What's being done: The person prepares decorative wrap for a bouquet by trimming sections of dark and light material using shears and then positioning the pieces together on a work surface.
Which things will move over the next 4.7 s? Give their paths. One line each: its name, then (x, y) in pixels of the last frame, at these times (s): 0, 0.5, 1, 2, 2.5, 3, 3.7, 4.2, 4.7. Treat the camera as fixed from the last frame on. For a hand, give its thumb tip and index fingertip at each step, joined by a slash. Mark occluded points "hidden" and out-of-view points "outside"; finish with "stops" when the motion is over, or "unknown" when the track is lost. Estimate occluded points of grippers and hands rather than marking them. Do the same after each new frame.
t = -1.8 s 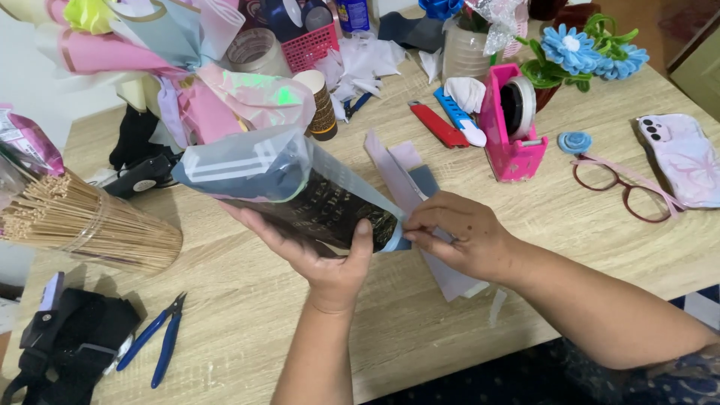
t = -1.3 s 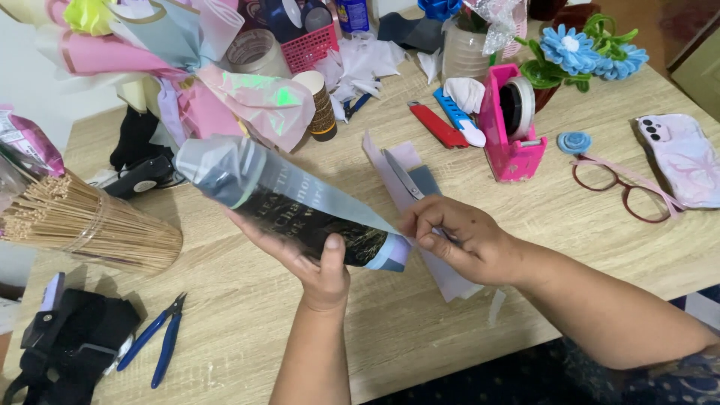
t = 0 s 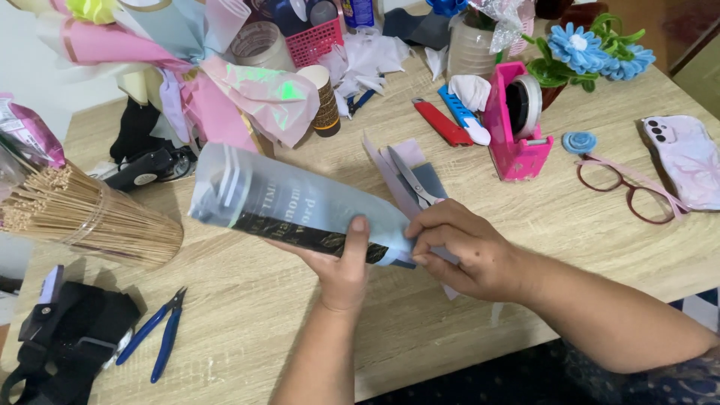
black printed wrapping paper bundle: (302, 223) (290, 229) (288, 229) (328, 207) (356, 202) (366, 208) (340, 195) (375, 198) (376, 197)
translucent pale blue sheet with white stripes: (302, 205) (290, 210) (289, 212) (343, 193) (369, 188) (380, 197) (355, 172) (398, 179) (405, 174)
left hand: (371, 216)/(256, 214) (359, 218)/(256, 222) (354, 220)/(258, 218) (383, 235)/(318, 190) (398, 226)/(329, 185) (388, 242)/(322, 193) (361, 212)/(275, 172) (398, 210)/(322, 167) (402, 208)/(326, 165)
right hand: (416, 251)/(417, 251) (417, 242)/(416, 245) (421, 237)/(420, 246) (680, 225)/(680, 219) outside (675, 264)/(697, 237) (399, 242)/(384, 170) (406, 221)/(407, 173) (422, 201)/(414, 172)

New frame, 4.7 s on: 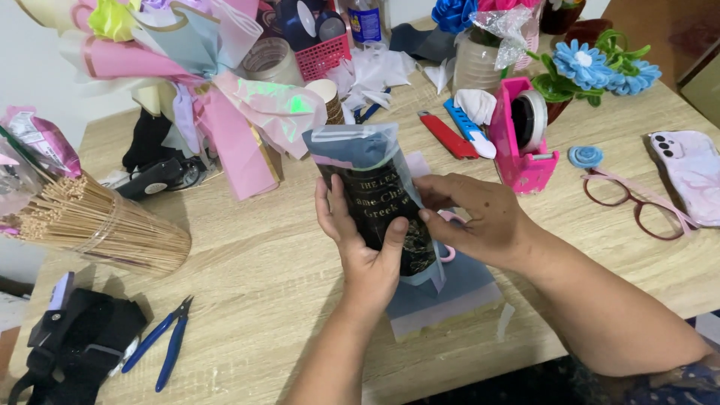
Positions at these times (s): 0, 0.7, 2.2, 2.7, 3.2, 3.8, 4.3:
black printed wrapping paper bundle: (378, 208) (383, 212) (394, 223) (350, 230) (380, 231) (377, 230) (371, 231)
translucent pale blue sheet with white stripes: (407, 186) (422, 165) (444, 198) (446, 179) (483, 186) (487, 177) (492, 171)
left hand: (404, 219)/(329, 176) (421, 223)/(356, 178) (402, 225)/(344, 181) (316, 230)/(342, 196) (343, 207)/(356, 195) (343, 210)/(342, 189) (332, 217)/(332, 187)
right hand: (424, 212)/(417, 184) (427, 192)/(427, 170) (468, 156)/(472, 152) (507, 123)/(515, 104) (528, 103)/(554, 80) (550, 91)/(577, 70) (552, 91)/(586, 75)

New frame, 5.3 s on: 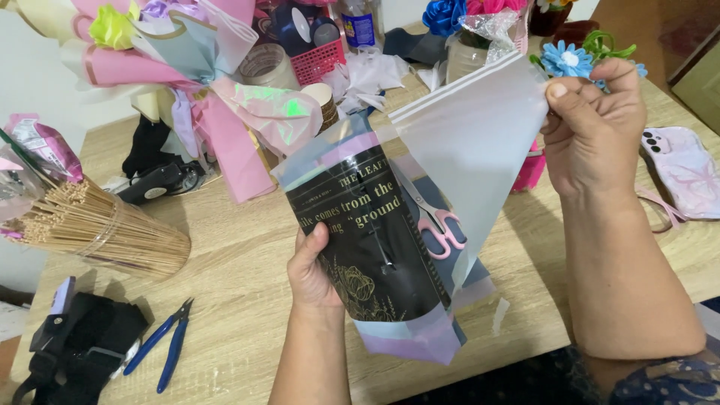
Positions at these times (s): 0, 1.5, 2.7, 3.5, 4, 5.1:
black printed wrapping paper bundle: (371, 242) (342, 249) (323, 238) stops
translucent pale blue sheet with white stripes: (478, 152) (520, 122) (441, 226) (449, 285) (447, 279) (417, 235)
left hand: (325, 227)/(329, 193) (327, 200)/(294, 174) (383, 204)/(412, 220) (430, 244)/(428, 268) (428, 242)/(437, 259) (369, 214)/(393, 224)
right hand: (555, 88)/(595, 76) (579, 65)/(603, 69) (496, 138)/(466, 125) (439, 207)/(428, 203) (441, 199)/(441, 194) (527, 100)/(508, 88)

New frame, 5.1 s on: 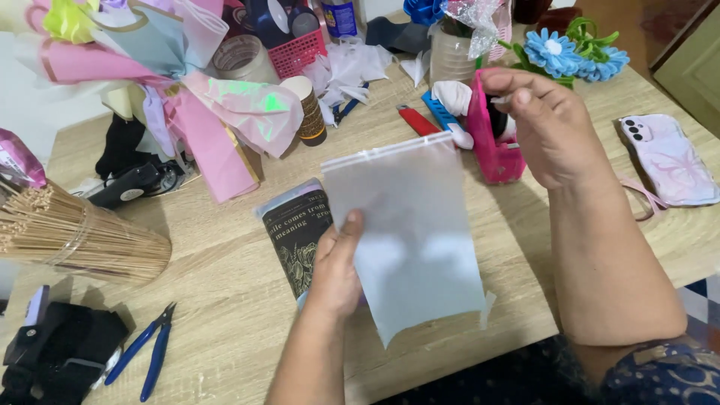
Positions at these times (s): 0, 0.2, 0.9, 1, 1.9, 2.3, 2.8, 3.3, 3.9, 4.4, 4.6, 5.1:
translucent pale blue sheet with white stripes: (405, 234) (384, 224) (403, 208) (418, 182) (369, 210) (348, 201) (340, 198) (340, 202) (356, 205) (370, 210) (365, 213) (375, 216)
left hand: (356, 215)/(381, 223) (335, 211)/(354, 194) (366, 209)/(357, 187) (387, 219)/(315, 175) (400, 252)/(394, 198) (390, 236)/(390, 214) (385, 233)/(345, 177) (388, 233)/(388, 223) (400, 243)/(408, 261) (414, 255)/(416, 238) (409, 268)/(389, 219) (416, 274)/(383, 204)
right hand: (513, 95)/(494, 82) (482, 131)/(453, 121) (455, 134)/(455, 136) (475, 113)/(477, 110) (411, 250)/(405, 241) (406, 222)/(401, 229) (407, 224)/(404, 217) (419, 191)/(421, 193) (513, 93)/(518, 101) (719, 165)/(713, 165) outside (717, 262)/outside

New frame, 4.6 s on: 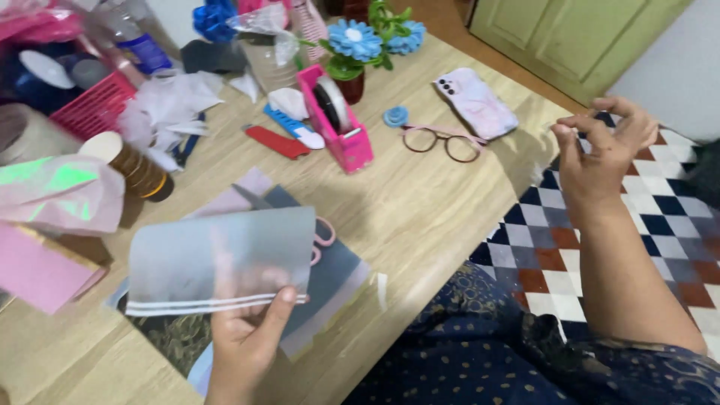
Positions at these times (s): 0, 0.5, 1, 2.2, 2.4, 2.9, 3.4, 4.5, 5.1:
translucent pale blue sheet with white stripes: (222, 259) (233, 258) (260, 269) (217, 230) (238, 230) (255, 246) (273, 235) (286, 228) (259, 250)
left hand: (290, 294)/(254, 253) (295, 299)/(240, 240) (283, 332)/(259, 247) (175, 282)/(152, 255) (198, 273)/(161, 242) (211, 274)/(189, 244) (194, 263)/(227, 273) (205, 265)/(224, 240) (171, 278)/(192, 254)
right hand: (556, 119)/(563, 123) (539, 173)/(543, 177) (524, 201)/(555, 182) (294, 195)/(271, 116) (300, 188)/(276, 106) (295, 151)/(287, 93) (319, 126)/(307, 76) (341, 101)/(329, 55) (327, 119)/(317, 56)

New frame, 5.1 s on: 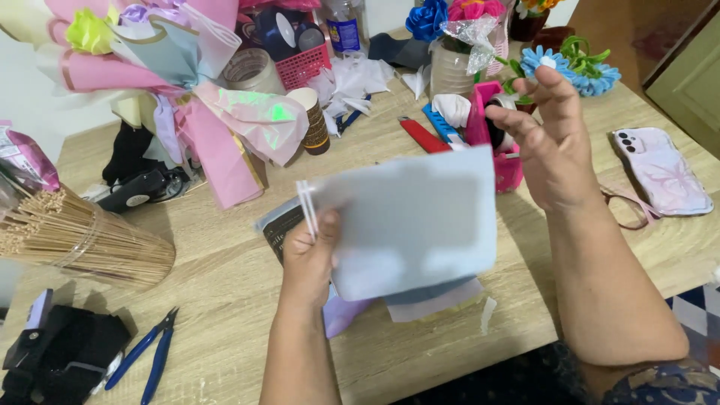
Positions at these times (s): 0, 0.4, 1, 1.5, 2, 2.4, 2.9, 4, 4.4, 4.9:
translucent pale blue sheet with white stripes: (405, 223) (442, 272) (436, 196) (421, 193) (389, 242) (395, 246) (402, 241) stops
pink-handled scissors: (437, 238) (437, 238) hidden hidden (411, 207) (411, 207) (416, 209) (433, 219) (438, 182) (419, 221)
left hand: (333, 216)/(346, 205) (405, 251)/(414, 253) (392, 228)/(388, 218) (384, 221)/(387, 218) (347, 237)/(327, 198) (359, 235)/(361, 219) (360, 238)/(360, 239) (377, 249)/(367, 241) (380, 250)/(370, 239) (383, 248)/(373, 235)
right hand: (534, 131)/(539, 73) (449, 235)/(439, 150) (464, 164)/(484, 107) (469, 153)/(481, 111) (417, 235)/(400, 182) (431, 237)/(410, 179) (435, 226)/(410, 168) (419, 218)/(407, 160) (440, 190)/(438, 129) (419, 228)/(407, 160)

